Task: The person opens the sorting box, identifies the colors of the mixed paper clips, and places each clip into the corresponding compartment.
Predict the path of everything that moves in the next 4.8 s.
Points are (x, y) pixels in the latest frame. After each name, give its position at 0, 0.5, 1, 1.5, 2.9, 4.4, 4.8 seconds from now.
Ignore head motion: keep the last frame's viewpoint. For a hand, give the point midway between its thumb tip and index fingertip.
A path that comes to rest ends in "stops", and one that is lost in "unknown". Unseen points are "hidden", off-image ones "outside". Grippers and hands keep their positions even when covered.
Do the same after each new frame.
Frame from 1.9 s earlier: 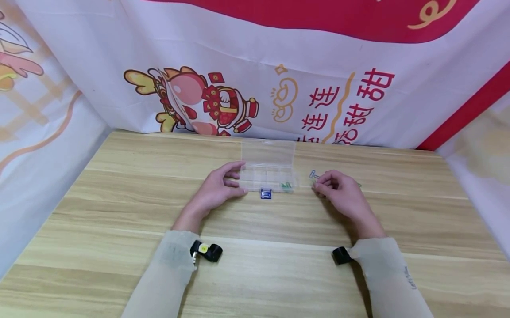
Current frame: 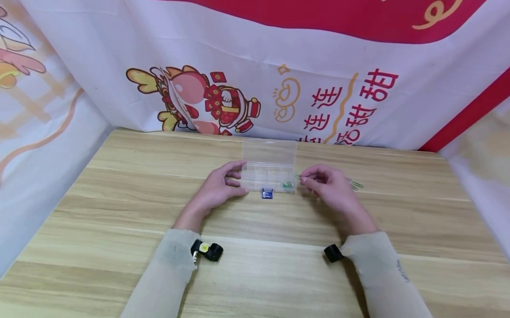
green paper clip: (297, 176) (290, 181) (290, 184) hidden hidden hidden hidden
green paper clip: (354, 187) (354, 187) (354, 187) (354, 187) (352, 186) (353, 184) (359, 178)
right hand: (298, 178) (290, 179) (290, 180) (295, 179) (350, 185) (351, 182) (355, 177)

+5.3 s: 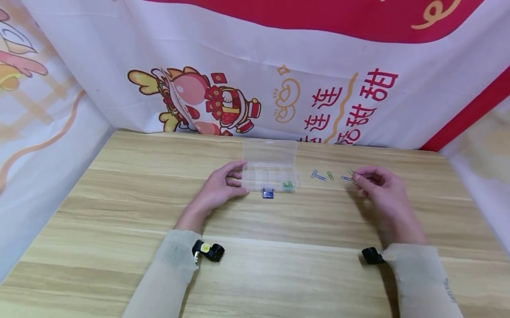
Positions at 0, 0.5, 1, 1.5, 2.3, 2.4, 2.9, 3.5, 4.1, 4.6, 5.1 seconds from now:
green paper clip: (351, 173) (330, 174) (309, 176) (295, 178) (290, 185) hidden hidden hidden hidden hidden hidden
right hand: (350, 172) (329, 174) (310, 177) (297, 180) (293, 183) (297, 182) (351, 178) (360, 183) stops

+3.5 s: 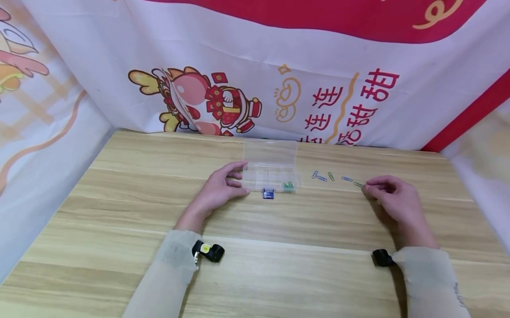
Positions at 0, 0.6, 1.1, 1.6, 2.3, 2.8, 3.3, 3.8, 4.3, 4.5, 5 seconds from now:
green paper clip: (359, 184) (358, 184) (358, 185) (358, 184) (356, 184) (359, 183) (365, 177) (358, 172) (348, 173) (336, 174) (307, 177)
right hand: (361, 183) (360, 186) (358, 185) (359, 185) (359, 186) (359, 184) (365, 178) (356, 173) (348, 175) (336, 175) (308, 179)

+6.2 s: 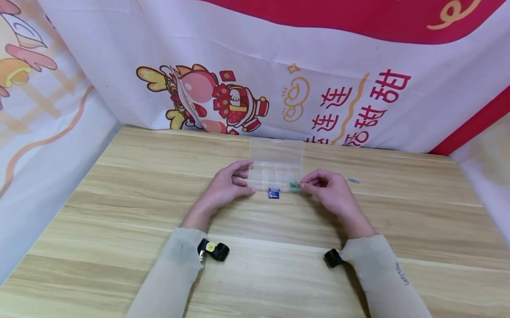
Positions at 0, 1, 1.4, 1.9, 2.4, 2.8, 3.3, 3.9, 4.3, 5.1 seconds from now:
blue paper clip: (327, 179) (327, 179) (327, 179) (326, 178) (326, 178) (327, 179) (327, 179) (330, 177) (336, 175) (334, 167)
right hand: (298, 183) (346, 179) (337, 179) (327, 178) (328, 180) (328, 181) (328, 181) (331, 180) (335, 176) (331, 169)

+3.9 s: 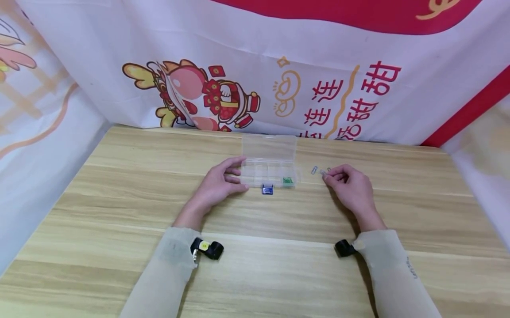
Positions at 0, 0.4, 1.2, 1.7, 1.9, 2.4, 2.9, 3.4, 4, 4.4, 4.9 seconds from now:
blue paper clip: (323, 172) (329, 169) (326, 162) (303, 166) (298, 168) (292, 169) (288, 173) stops
right hand: (324, 175) (328, 171) (324, 164) (304, 167) (299, 168) (294, 169) (292, 171) (292, 172) (336, 165) (351, 168) (347, 175)

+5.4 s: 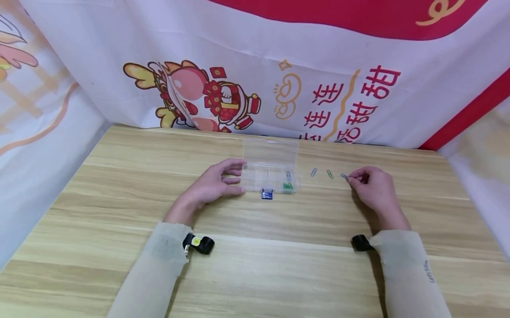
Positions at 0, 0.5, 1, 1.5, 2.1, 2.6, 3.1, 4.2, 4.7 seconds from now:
blue paper clip: (344, 176) (347, 174) (352, 170) (354, 166) (339, 166) (308, 168) (290, 173) hidden hidden
right hand: (345, 178) (347, 175) (350, 170) (353, 167) (337, 167) (308, 168) (291, 172) (328, 167) (328, 174)

